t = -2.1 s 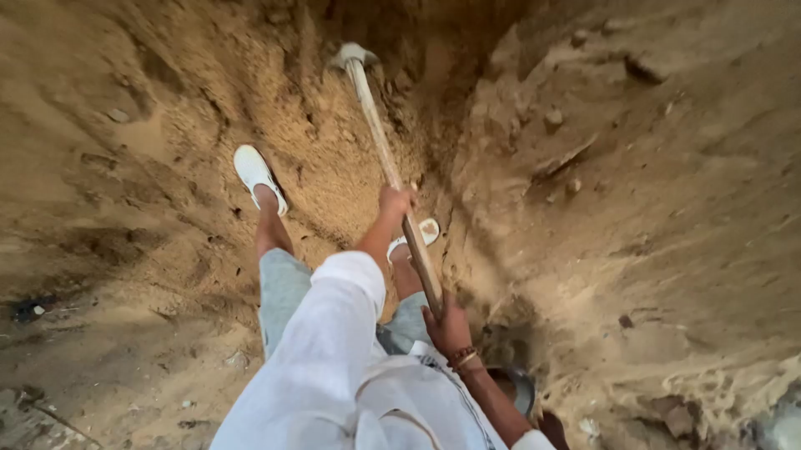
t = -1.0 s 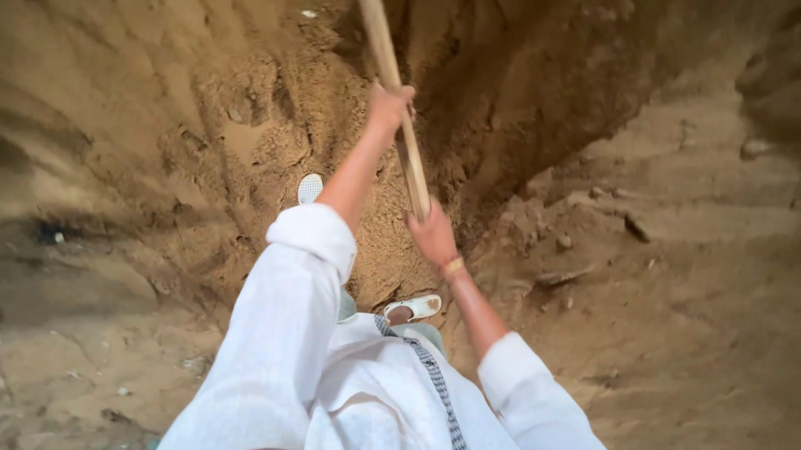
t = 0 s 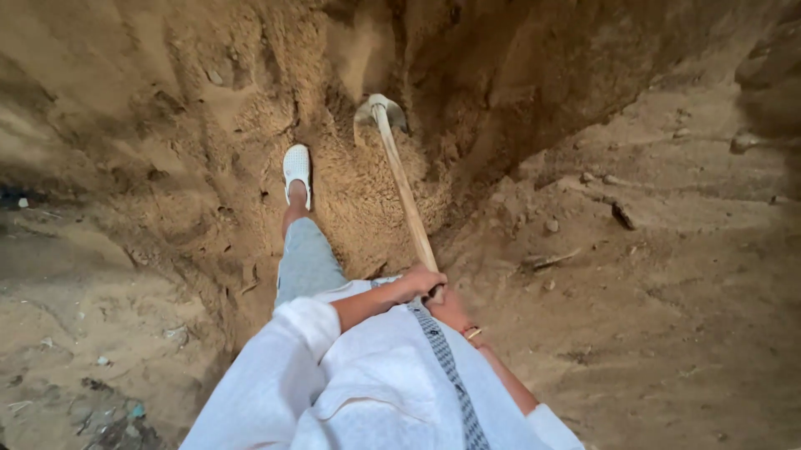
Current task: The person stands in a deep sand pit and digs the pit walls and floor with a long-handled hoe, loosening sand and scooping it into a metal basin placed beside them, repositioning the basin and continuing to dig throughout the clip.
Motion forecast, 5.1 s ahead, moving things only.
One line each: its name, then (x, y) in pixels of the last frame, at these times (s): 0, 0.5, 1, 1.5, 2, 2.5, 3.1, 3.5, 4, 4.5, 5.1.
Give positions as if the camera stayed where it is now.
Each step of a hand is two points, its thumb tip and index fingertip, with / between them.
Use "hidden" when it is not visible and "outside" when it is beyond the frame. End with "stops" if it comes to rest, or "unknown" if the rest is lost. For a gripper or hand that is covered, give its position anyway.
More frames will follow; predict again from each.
long wooden-handled hoe: (402, 185) (405, 191) (396, 220) (609, 81) (503, 149) (444, 213) (447, 223) (444, 219) (428, 269) (437, 274) (435, 261)
left hand: (445, 279)/(443, 288) (421, 214)/(411, 216) (418, 265)/(417, 270) (606, 125)/(592, 124) (462, 219)/(458, 223) (412, 274)/(419, 272) (424, 270)/(416, 277) (424, 281)/(422, 284) (419, 332)/(418, 333) (423, 330)/(419, 336) (410, 341)/(394, 326)
right hand: (426, 299)/(426, 289) (422, 317)/(435, 310) (420, 383)/(435, 368) (522, 228)/(535, 222) (433, 236)/(433, 235) (390, 285)/(386, 289) (398, 303)/(397, 314) (394, 302)/(393, 303) (386, 367)/(388, 367) (433, 374)/(433, 369) (456, 313)/(455, 313)

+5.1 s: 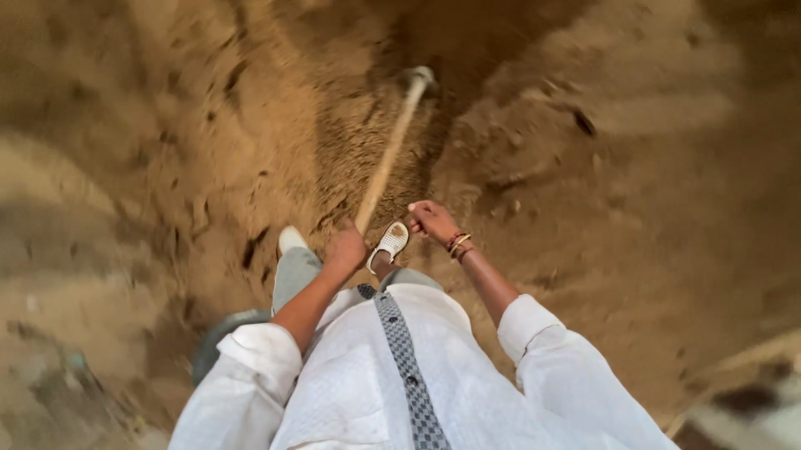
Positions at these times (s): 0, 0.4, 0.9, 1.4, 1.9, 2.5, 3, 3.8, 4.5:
long wooden-handled hoe: (389, 156) (385, 170) (368, 206) (415, 69) (338, 150) (328, 172) (289, 176) (261, 199) (253, 217)
left hand: (365, 242)/(348, 228) (360, 253)/(350, 242) (318, 311)/(310, 295) (320, 235)/(320, 219) (340, 221)/(320, 197) (328, 258)/(322, 263) (264, 242)/(257, 241) (220, 278)/(219, 277) (160, 311)/(162, 303)
right hand: (412, 206)/(411, 210) (382, 164)/(390, 174) (375, 184)/(373, 196) (408, 71)/(407, 82) (341, 199)/(344, 208) (349, 207)/(355, 197) (423, 271)/(425, 273) (235, 230)/(245, 223) (267, 205)/(263, 210)

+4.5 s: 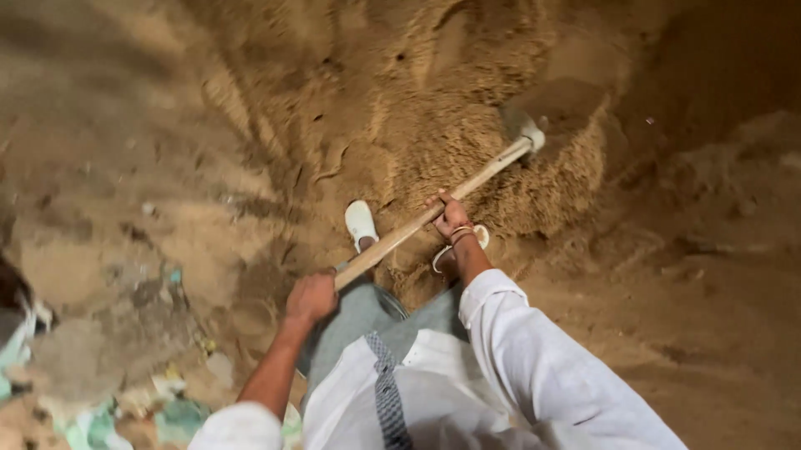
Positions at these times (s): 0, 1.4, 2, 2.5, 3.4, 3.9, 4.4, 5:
long wooden-handled hoe: (441, 206) (463, 202) (458, 204) (480, 225) (461, 231) (445, 212) (423, 126) (446, 181)
round gray metal basin: (348, 357) (348, 357) (348, 357) (348, 357) (348, 357) (363, 366) (338, 359) (297, 392)
left hand: (332, 291)/(331, 279) (433, 294)/(430, 301) (397, 292)/(400, 293) (407, 288)/(401, 294) (415, 253)/(406, 251) (405, 241)/(393, 219) (339, 143)/(331, 142) (423, 207)/(415, 200)
right hand: (443, 189)/(436, 192) (421, 257)/(423, 259) (435, 321)/(435, 311) (429, 370)/(427, 369) (361, 376)/(356, 371) (382, 323)/(366, 322) (359, 302)/(349, 306) (272, 418)/(272, 413)

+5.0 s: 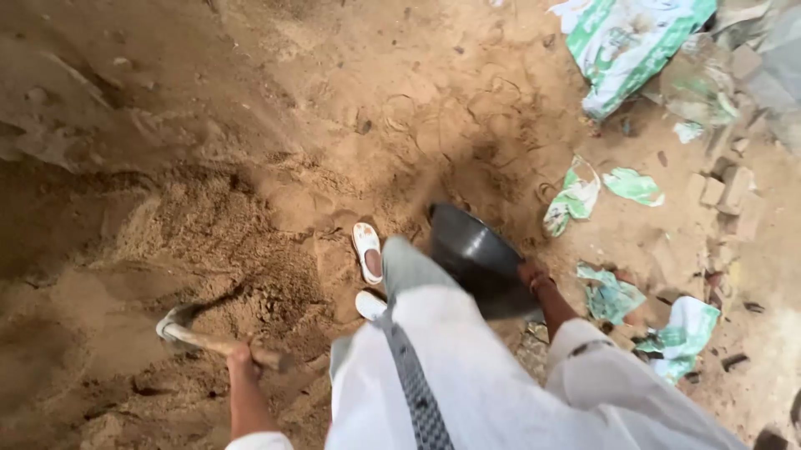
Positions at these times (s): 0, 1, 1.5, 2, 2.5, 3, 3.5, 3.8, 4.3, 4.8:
long wooden-handled hoe: (213, 342) (245, 331) (225, 335) (266, 300) (389, 232) (438, 207) (436, 211) (443, 185) (575, 25) (541, 44)
round gray metal basin: (486, 262) (528, 60) (503, 47) stops
left hand: (247, 336)/(251, 340) (290, 360)/(303, 377) (273, 334)/(279, 330) (326, 272)/(333, 274) (430, 193)/(437, 191) (467, 163)/(472, 156) (475, 195)/(485, 183) (454, 179)/(466, 158) (525, 31)/(536, 38) (496, 51)/(501, 54)
right hand: (519, 265)/(519, 264) (532, 89)/(534, 89) (434, 124)/(426, 125) (453, 83)/(447, 87) (518, 5)/(515, 12) (463, 95)/(460, 103) (479, 175)/(483, 175) (483, 149)/(488, 144) outside outside

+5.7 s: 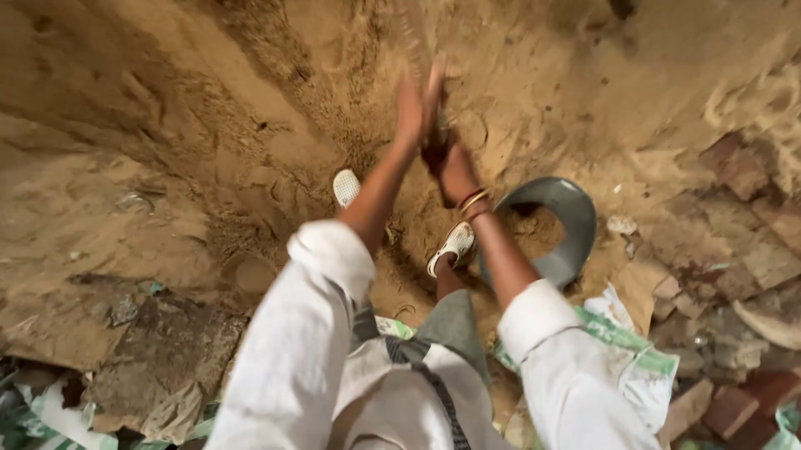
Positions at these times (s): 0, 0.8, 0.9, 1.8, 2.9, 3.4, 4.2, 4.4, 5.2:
long wooden-handled hoe: (421, 63) (418, 209) (420, 208) (540, 322) (450, 169) (451, 222) (516, 266) (542, 324) (491, 148)
left hand: (440, 64)/(434, 75) (445, 268)/(443, 281) (448, 270)/(446, 281) (531, 271)/(530, 276) (472, 220)/(465, 220) (458, 298)/(455, 302) (500, 224)/(507, 229) (535, 264)/(532, 275) (498, 175)/(493, 186)
right hand: (424, 140)/(427, 144) (427, 292)/(426, 297) (427, 290)/(427, 297) outside (450, 268)/(451, 266) (439, 310)/(439, 319) (574, 413)/(567, 402) outside (477, 258)/(488, 252)

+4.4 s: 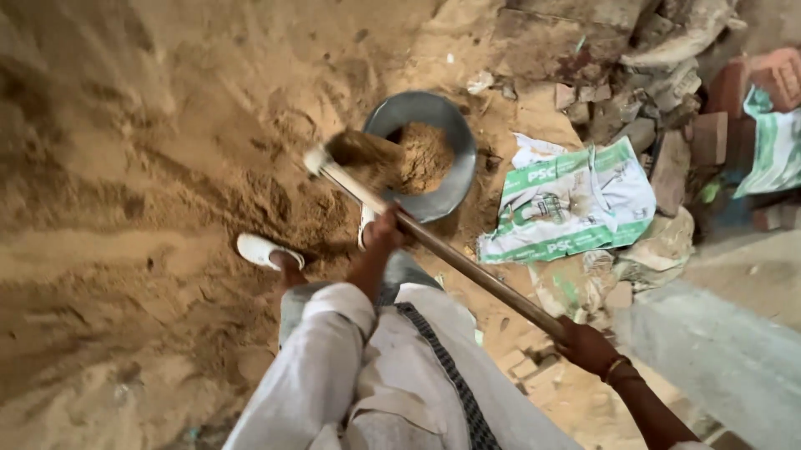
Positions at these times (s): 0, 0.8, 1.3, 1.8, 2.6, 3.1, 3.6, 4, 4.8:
long wooden-handled hoe: (425, 238) (231, 165) (308, 266) (292, 266) (386, 244) (255, 339) (183, 392) (124, 387) outside
left hand: (388, 196)/(396, 205) (273, 171)/(281, 181) (362, 296)/(364, 294) (324, 257)/(332, 258) (319, 208)/(331, 206) (191, 358)/(195, 364) (201, 405)/(200, 411) (131, 386)/(132, 394) outside
right hand: (552, 345)/(553, 326) (292, 254)/(304, 238) (369, 324)/(370, 323) (339, 331)/(344, 305) (555, 308)/(549, 287) (377, 273)/(352, 261) (138, 303)/(129, 302) (106, 314)/(91, 306) outside

